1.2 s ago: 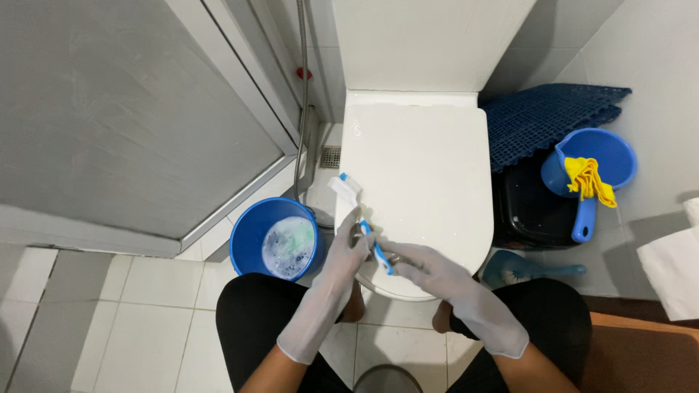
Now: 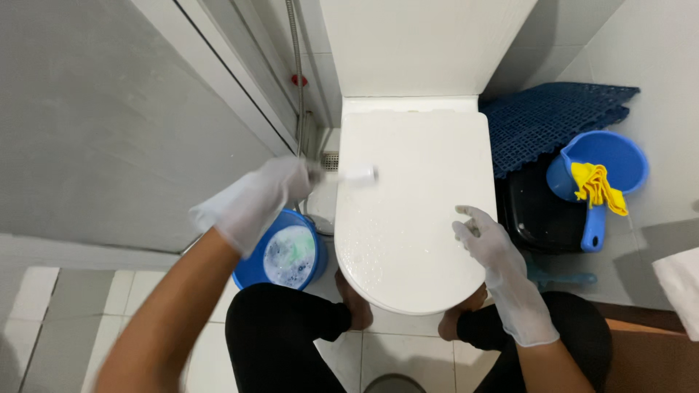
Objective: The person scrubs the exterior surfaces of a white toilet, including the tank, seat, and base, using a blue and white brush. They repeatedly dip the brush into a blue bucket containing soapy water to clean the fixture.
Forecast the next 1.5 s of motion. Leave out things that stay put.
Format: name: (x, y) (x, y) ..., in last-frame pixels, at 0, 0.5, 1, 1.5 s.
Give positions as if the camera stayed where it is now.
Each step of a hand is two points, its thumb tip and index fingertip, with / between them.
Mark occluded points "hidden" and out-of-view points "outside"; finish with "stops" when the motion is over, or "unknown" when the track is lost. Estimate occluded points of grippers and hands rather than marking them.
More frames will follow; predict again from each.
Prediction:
blue and white scrub brush: (330, 176) (337, 153) (327, 155) (331, 198)
left hand: (312, 182)/(312, 184) (324, 162)/(320, 161) (313, 156)/(312, 161) (306, 185)/(304, 184)

